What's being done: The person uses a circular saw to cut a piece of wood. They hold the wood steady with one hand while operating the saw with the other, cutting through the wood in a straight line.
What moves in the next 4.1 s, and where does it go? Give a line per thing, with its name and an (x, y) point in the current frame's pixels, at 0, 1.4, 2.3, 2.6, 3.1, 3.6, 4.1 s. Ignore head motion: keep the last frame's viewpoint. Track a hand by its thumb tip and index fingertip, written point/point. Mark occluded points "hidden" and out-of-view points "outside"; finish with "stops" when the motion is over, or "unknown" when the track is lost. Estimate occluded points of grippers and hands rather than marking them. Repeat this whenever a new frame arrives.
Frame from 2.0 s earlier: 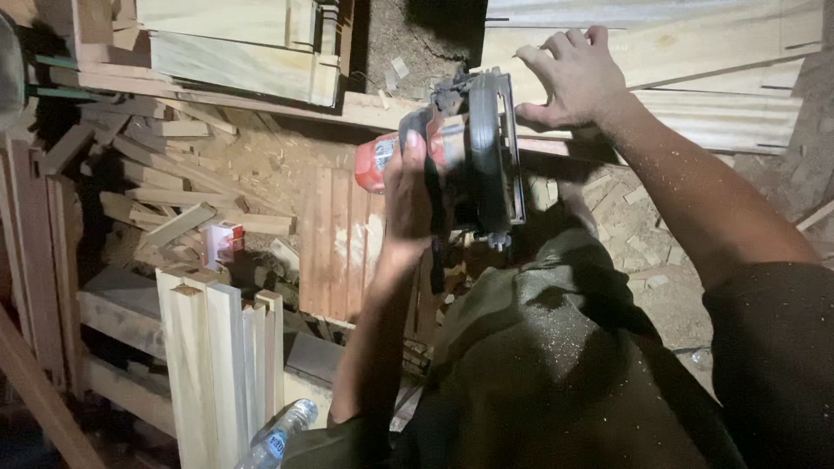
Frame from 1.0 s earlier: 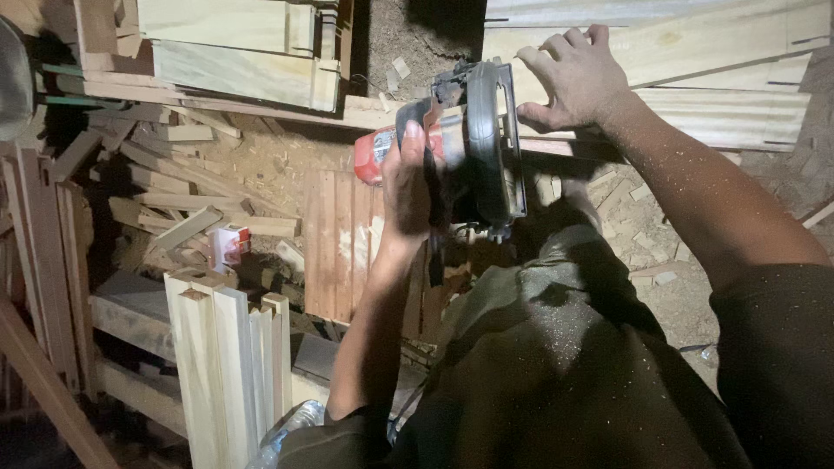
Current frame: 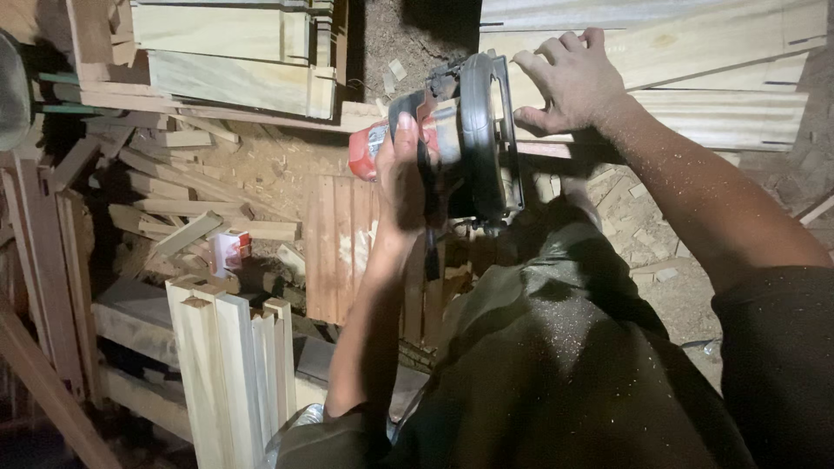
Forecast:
red and black circular saw: (448, 143) (449, 127) (447, 118) (444, 116) (443, 105) (427, 112) (404, 182)
pale wooden plank with notched ends: (646, 59) (649, 66) (646, 70) (643, 72) (644, 74) (640, 78) (636, 68)
left hand: (396, 121)/(440, 105) (400, 104)/(446, 100) (394, 89)/(427, 87) (393, 81)/(425, 90) (391, 59)/(422, 89) (378, 86)/(411, 99) (351, 179)/(383, 158)
right hand: (519, 120)/(525, 61) (522, 126)/(525, 66) (522, 133)/(525, 72) (527, 138)/(525, 78) (521, 134)/(525, 77) (518, 134)/(523, 78) (547, 126)/(555, 63)

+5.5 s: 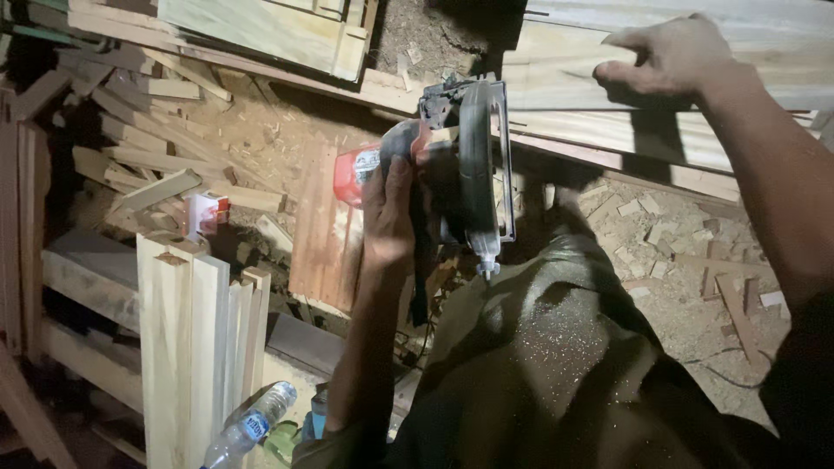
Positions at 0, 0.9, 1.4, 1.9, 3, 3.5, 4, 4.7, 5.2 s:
red and black circular saw: (439, 172) (472, 162) (477, 160) (480, 158) (480, 151) (480, 148) (476, 143) (476, 137) (481, 129)
left hand: (398, 162)/(419, 163) (430, 148)/(449, 138) (435, 140)/(456, 146) (435, 142)/(463, 154) (431, 129)/(457, 144) (430, 117)/(452, 143) (430, 108)/(451, 140) (425, 110)/(457, 102) (435, 90)/(467, 93)
right hand: (600, 80)/(614, 46) (542, 128)/(552, 63) (540, 128)/(553, 66) (541, 131)/(555, 67) (543, 132)/(557, 72) (543, 135)/(559, 74) (544, 134)/(560, 76) (544, 138)/(557, 78) (544, 143)/(556, 84)

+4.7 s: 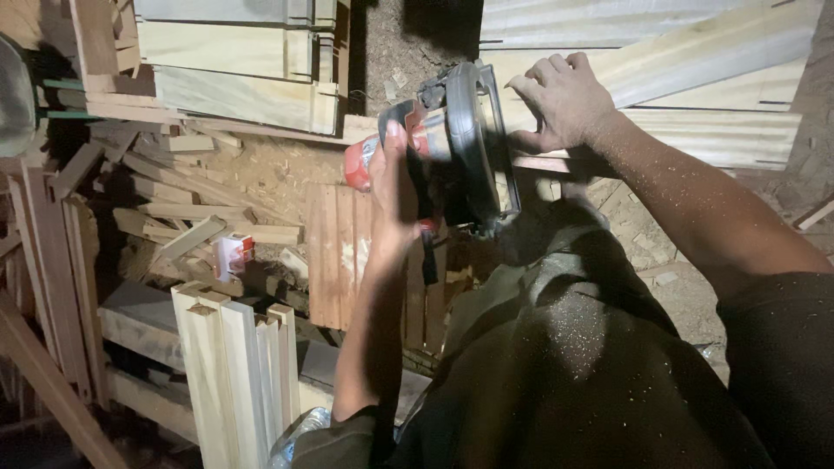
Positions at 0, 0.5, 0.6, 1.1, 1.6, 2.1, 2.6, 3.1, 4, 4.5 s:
red and black circular saw: (440, 150) (438, 142) (439, 141) (437, 132) (426, 109) (418, 187) (430, 203) (438, 202) (444, 174) (444, 162)
pale wooden plank with notched ends: (635, 72) (632, 75) (632, 75) (633, 77) (631, 80) (642, 75) (666, 50) outside (635, 68) (633, 69)
left hand: (387, 132)/(419, 120) (387, 114)/(423, 111) (383, 114)/(423, 115) (384, 100)/(417, 113) (376, 77)/(405, 110) (369, 180)/(410, 174) (387, 198)/(411, 194) (393, 196)/(412, 173) (402, 157)/(431, 166) (420, 144)/(428, 123)
right hand: (517, 140)/(519, 82) (517, 145)/(520, 88) (517, 144)/(517, 87) (520, 150)/(519, 89) (511, 148)/(515, 92) (520, 144)/(509, 95) (605, 113)/(613, 50) outside (524, 123)/(529, 63) (519, 121)/(528, 59)

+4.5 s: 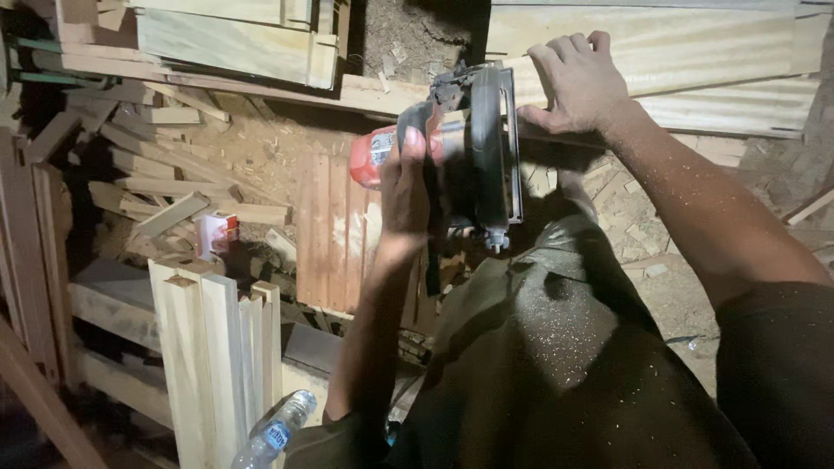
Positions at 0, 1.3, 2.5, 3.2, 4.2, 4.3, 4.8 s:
red and black circular saw: (448, 156) (455, 142) (454, 123) (453, 112) (450, 97) (449, 93) (436, 123)
pale wooden plank with notched ends: (645, 65) (651, 67) (651, 74) (649, 76) stops
left hand: (424, 137)/(432, 113) (408, 119)/(446, 97) (407, 98)/(446, 100) (404, 75)/(444, 85) (400, 46)/(432, 78) (398, 41)/(426, 83) (382, 90)/(407, 114)
right hand: (524, 113)/(537, 48) (527, 120)/(542, 54) (528, 124)/(542, 61) (533, 128)/(541, 64) (535, 135)/(541, 71) (535, 134)/(541, 70) (529, 130)/(538, 70)

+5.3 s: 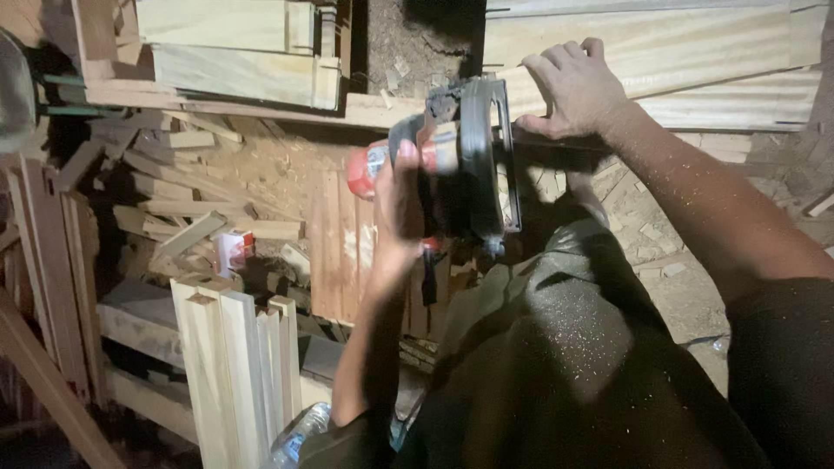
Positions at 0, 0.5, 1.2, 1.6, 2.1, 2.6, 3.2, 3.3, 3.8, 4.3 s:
red and black circular saw: (444, 164) (450, 155) (447, 140) (446, 125) (447, 107) (447, 101) (439, 139) (441, 145) (468, 155) (491, 144)
pale wooden plank with notched ends: (642, 70) (642, 71) (641, 73) (640, 75) (640, 79) (651, 74) (694, 43) (697, 44) (676, 47) (672, 49)
left hand: (399, 159)/(440, 154) (405, 137)/(438, 133) (401, 115)/(431, 119) (398, 89)/(429, 106) (399, 64)/(424, 98) (394, 61)/(420, 95) (380, 120)/(415, 133) (383, 129)/(415, 140) (420, 132)/(447, 122) (451, 133)/(476, 122)
right hand: (521, 126)/(532, 61) (520, 127)/(530, 64) (519, 130)/(529, 69) (518, 132)/(531, 72) (518, 138)/(532, 78) (531, 139)/(537, 76) (624, 49)/(646, 16) (615, 54)/(638, 13) (553, 96)/(560, 40) (550, 112)/(560, 47)

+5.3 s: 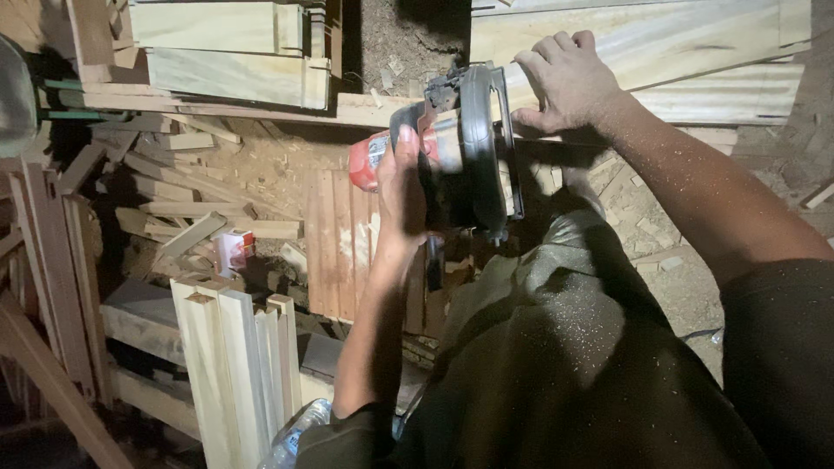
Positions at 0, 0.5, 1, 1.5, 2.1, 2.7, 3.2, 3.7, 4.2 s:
red and black circular saw: (446, 151) (445, 150) (444, 143) (443, 136) (440, 125) (441, 119) (439, 112) (433, 94) (437, 137)
pale wooden plank with notched ends: (633, 59) (635, 61) (636, 62) (636, 63) (635, 67) (635, 73) (634, 76) (623, 85) (632, 55)
left hand: (400, 132)/(431, 111) (403, 126)/(431, 111) (400, 122)/(435, 119) (397, 107)/(428, 113) (393, 96)/(425, 100) (392, 83)/(412, 78) (390, 68)/(424, 92) (383, 47)/(417, 80) (388, 119)/(415, 143)
right hand: (518, 120)/(525, 56) (521, 121)/(526, 59) (520, 124)/(527, 61) (521, 125)/(527, 62) (520, 126)/(528, 64) (527, 134)/(526, 71) (535, 149)/(526, 76) (520, 142)/(524, 83) (519, 122)/(527, 59)

